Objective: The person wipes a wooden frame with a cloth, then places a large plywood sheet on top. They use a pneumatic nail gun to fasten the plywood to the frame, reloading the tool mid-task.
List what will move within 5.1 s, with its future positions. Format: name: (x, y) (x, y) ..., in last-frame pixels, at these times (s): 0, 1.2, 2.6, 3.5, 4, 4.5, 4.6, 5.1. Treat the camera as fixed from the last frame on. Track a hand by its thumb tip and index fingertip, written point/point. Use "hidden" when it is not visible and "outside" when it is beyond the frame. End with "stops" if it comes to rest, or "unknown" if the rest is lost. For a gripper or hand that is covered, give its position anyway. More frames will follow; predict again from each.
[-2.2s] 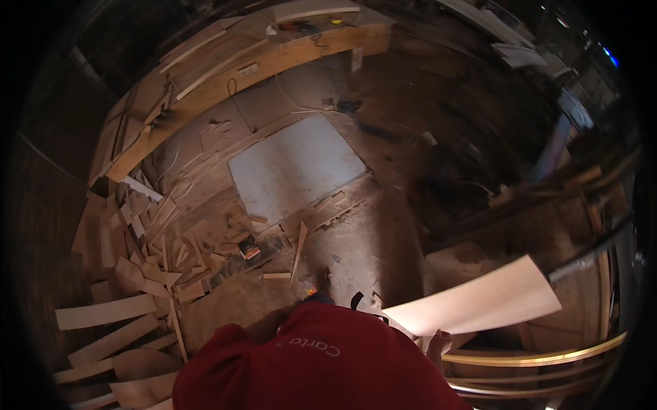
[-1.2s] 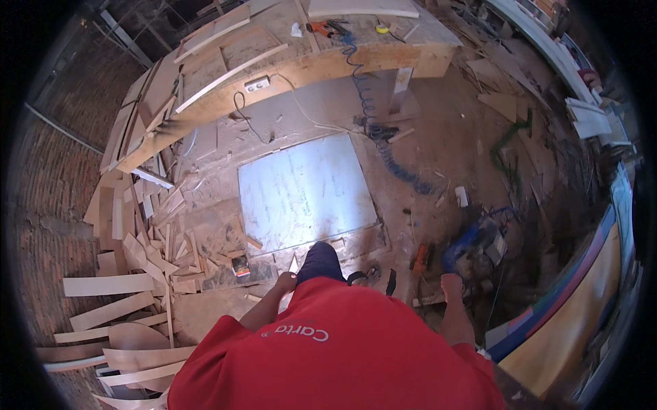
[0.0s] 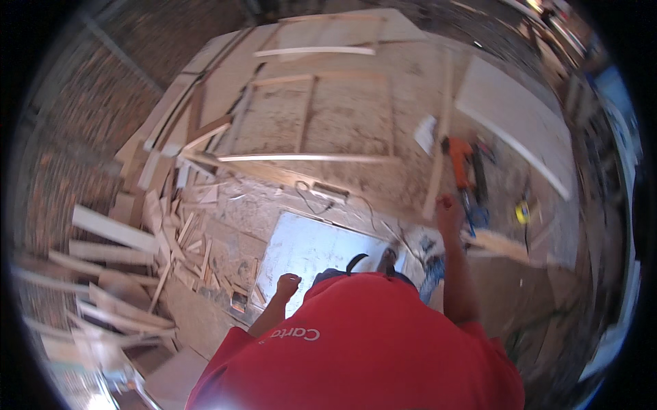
small white plastic glue pouch: (425, 134) (429, 160) (300, 91) (312, 82) (310, 85) (304, 95) (302, 97) (294, 110)
left hand: (300, 277)/(297, 278) (319, 142)/(316, 133) (241, 138)/(236, 126) unknown
right hand: (438, 201)/(441, 197) (436, 139)/(430, 140) (283, 77)/(287, 79) (294, 76)/(298, 75) (292, 81)/(296, 79) (286, 91)/(291, 89) (284, 92)/(288, 91) (276, 106)/(280, 105)

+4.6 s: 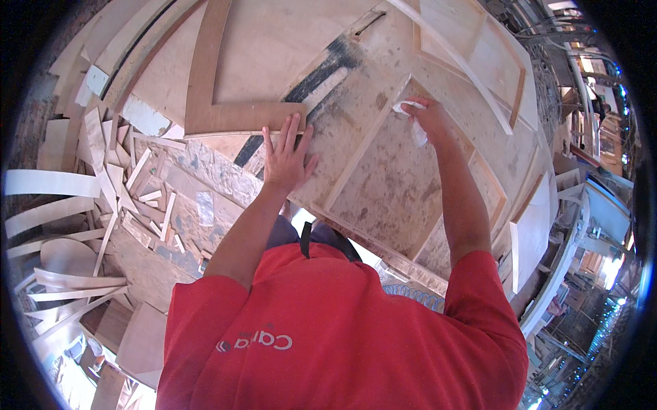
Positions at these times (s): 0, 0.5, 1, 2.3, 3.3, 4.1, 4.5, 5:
small white plastic glue pouch: (415, 121) (400, 143) (383, 174) (341, 208) (388, 245) (419, 268) (430, 276) (444, 283)
left hand: (317, 156)/(310, 127) (319, 154)/(312, 126) (320, 153)/(313, 126) (320, 152)/(314, 123) (311, 147)/(304, 118) (301, 140)/(294, 112) unknown
right hand: (404, 107)/(405, 102) (388, 132)/(390, 127) (369, 164)/(371, 158) (329, 211)/(332, 201) (381, 244)/(385, 237) (415, 266)/(420, 261) (428, 272)/(431, 269) (441, 279)/(444, 276)

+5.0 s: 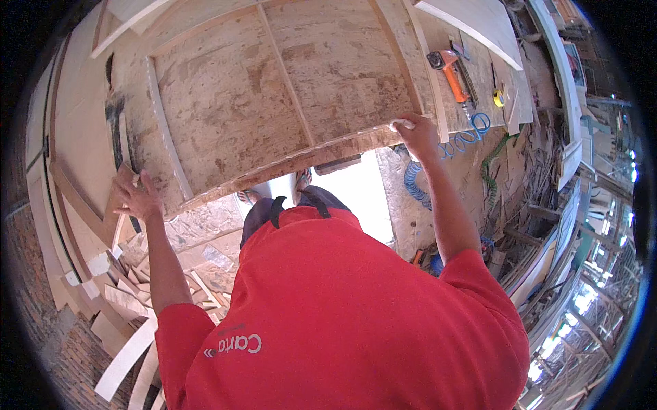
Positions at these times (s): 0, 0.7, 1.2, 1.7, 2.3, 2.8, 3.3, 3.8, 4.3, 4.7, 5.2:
small white plastic glue pouch: (404, 125) (441, 121) (440, 123) (354, 37) (157, 36) (178, 27) (224, 7) outside outside outside outside
left hand: (145, 171)/(123, 169) (233, 111)/(211, 99) (234, 112)/(212, 99) (242, 113)/(218, 99) (247, 108)/(222, 96) unknown
right hand: (394, 125)/(399, 119) (433, 116)/(438, 112) (434, 118)/(437, 114) (341, 42)/(345, 35) (151, 49)/(147, 44) (171, 38)/(167, 34) (214, 16)/(213, 12) outside outside outside outside

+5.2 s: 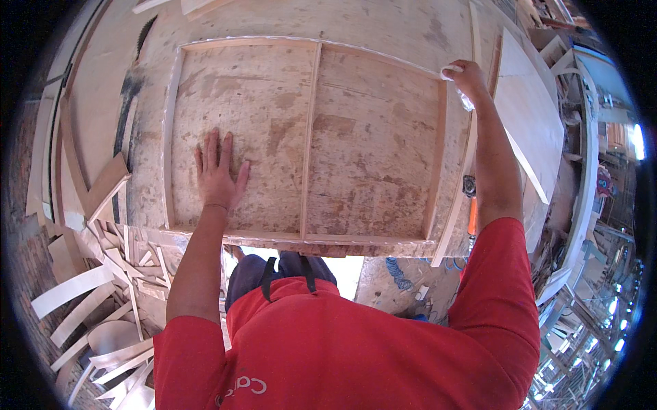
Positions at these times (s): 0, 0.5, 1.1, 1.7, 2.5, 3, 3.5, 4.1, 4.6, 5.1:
small white plastic glue pouch: (457, 83) (465, 95) (463, 126) (459, 175) (446, 237) (399, 123) (352, 51) (353, 86) (346, 133) (342, 189)
left hand: (245, 163)/(229, 133) (245, 162)/(229, 132) (245, 161)/(229, 132) (245, 158)/(229, 130) (245, 156)/(230, 129) (251, 159)/(232, 130) (253, 161)/(234, 132) (254, 159)/(235, 131) (254, 157)/(235, 128) (255, 154)/(237, 126)
right hand: (445, 73)/(449, 66) (453, 80)/(460, 77) (451, 113)/(457, 111) (449, 165)/(453, 160) (436, 230)/(441, 224) (379, 114)/(396, 103) (332, 40)/(343, 36) (332, 77)/(343, 71) (325, 127)/(335, 119) (322, 186)/(333, 174)

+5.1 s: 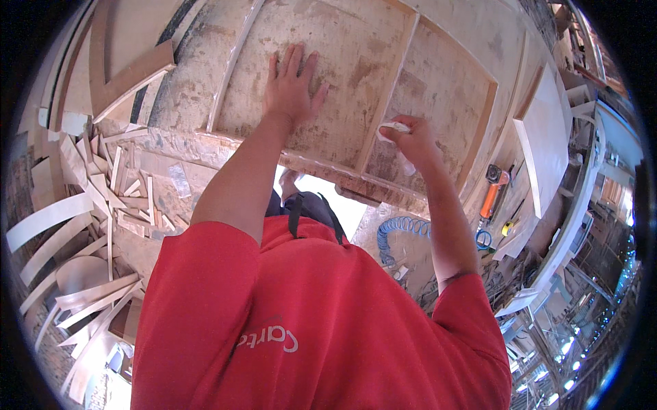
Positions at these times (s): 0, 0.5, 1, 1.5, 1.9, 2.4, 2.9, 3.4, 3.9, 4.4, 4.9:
small white plastic glue pouch: (399, 140) (369, 171) (495, 147) (496, 142) (496, 142) (496, 142) hidden hidden hidden hidden hidden
left hand: (324, 83)/(314, 52) (318, 85)/(307, 53) (313, 83)/(304, 52) (318, 85)/(309, 52) (320, 84)/(311, 51) (192, 187)/(191, 187) (258, 306)/(260, 304) (249, 317)/(253, 314) (213, 338)/(217, 335) (194, 355)/(198, 355) (183, 361)/(184, 365)
right hand: (384, 132)/(392, 126) (363, 176)/(370, 164) (497, 138)/(502, 134) (461, 168)/(468, 160) (400, 227)/(407, 223) (313, 204)/(320, 204) (219, 193)/(219, 187) (186, 278)/(184, 273) (161, 266)/(162, 264) (124, 325)/(124, 323) (145, 314)/(146, 311)

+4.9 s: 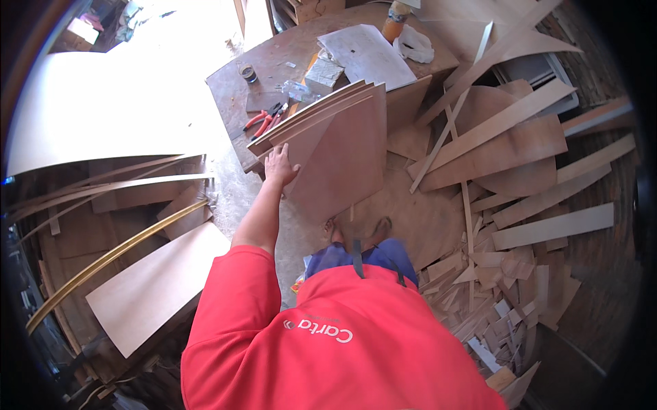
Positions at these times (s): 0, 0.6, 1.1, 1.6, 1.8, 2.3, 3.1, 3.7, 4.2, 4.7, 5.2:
plywood sheet with a pale corner: (337, 156) (337, 166) (359, 203) (363, 205) (363, 204) (367, 231) (345, 167) (336, 158) (336, 158) (336, 158) hidden
light plywood sheet with pencil lines: (323, 104) (323, 104) (340, 123) (335, 133) (338, 133) (374, 164) (480, 171) (460, 308) (459, 382) (423, 393) outside
left hand: (297, 166)/(284, 143) (307, 164)/(295, 151) (346, 212)/(342, 207) (350, 219)/(348, 213) (351, 219)/(348, 214) (359, 234)/(361, 226) (321, 167)/(321, 165) (342, 207)/(346, 189) (434, 277)/(424, 292) (442, 345)/(441, 342) (458, 374)/(453, 376)
right hand: (421, 323)/(420, 323) (467, 219)/(467, 218) (371, 115)/(364, 105) (359, 108)/(348, 100) (363, 111)/(355, 107) (411, 176)/(406, 176) (516, 223)/(521, 221) (456, 358)/(460, 362) outside outside outside

